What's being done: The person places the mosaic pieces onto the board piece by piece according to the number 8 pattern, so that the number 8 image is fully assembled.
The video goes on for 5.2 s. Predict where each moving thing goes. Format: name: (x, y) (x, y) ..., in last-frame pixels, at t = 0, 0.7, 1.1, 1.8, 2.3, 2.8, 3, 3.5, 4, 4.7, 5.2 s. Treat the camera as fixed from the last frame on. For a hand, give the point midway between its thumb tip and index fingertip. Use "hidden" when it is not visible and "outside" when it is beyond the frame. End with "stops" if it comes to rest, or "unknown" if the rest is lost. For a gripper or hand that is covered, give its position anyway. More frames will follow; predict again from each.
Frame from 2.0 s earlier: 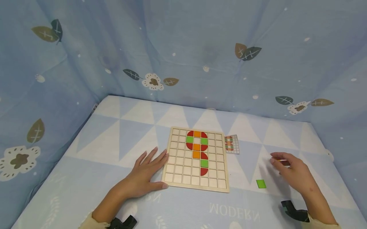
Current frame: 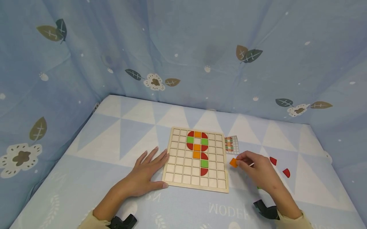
orange square tile: (234, 163) (196, 171) stops
red quarter-circle tile: (287, 172) (287, 172) (287, 172) (286, 172) (285, 172) (279, 168) (278, 168) (279, 168) (281, 168) (206, 166) (187, 170)
right hand: (236, 163) (196, 170) (200, 169) (263, 160) (285, 174) (281, 175) (279, 173) (283, 174) (283, 169) (208, 166) (189, 167)

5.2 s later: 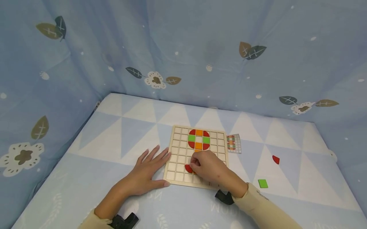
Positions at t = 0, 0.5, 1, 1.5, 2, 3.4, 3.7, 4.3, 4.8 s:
green square tile: (263, 184) (263, 184) (263, 184) (263, 184) (263, 184) (249, 177) (229, 171) (192, 159) (189, 160)
right hand: (190, 166) (186, 170) (186, 170) (214, 168) (254, 165) (248, 178) (229, 172) (191, 158) (189, 161)

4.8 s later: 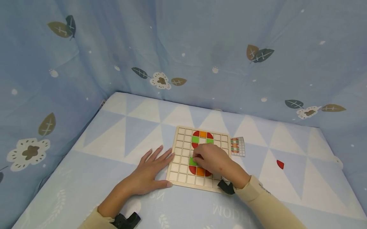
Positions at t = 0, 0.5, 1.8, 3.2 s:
right hand: (193, 162) (199, 161) (278, 167) unknown

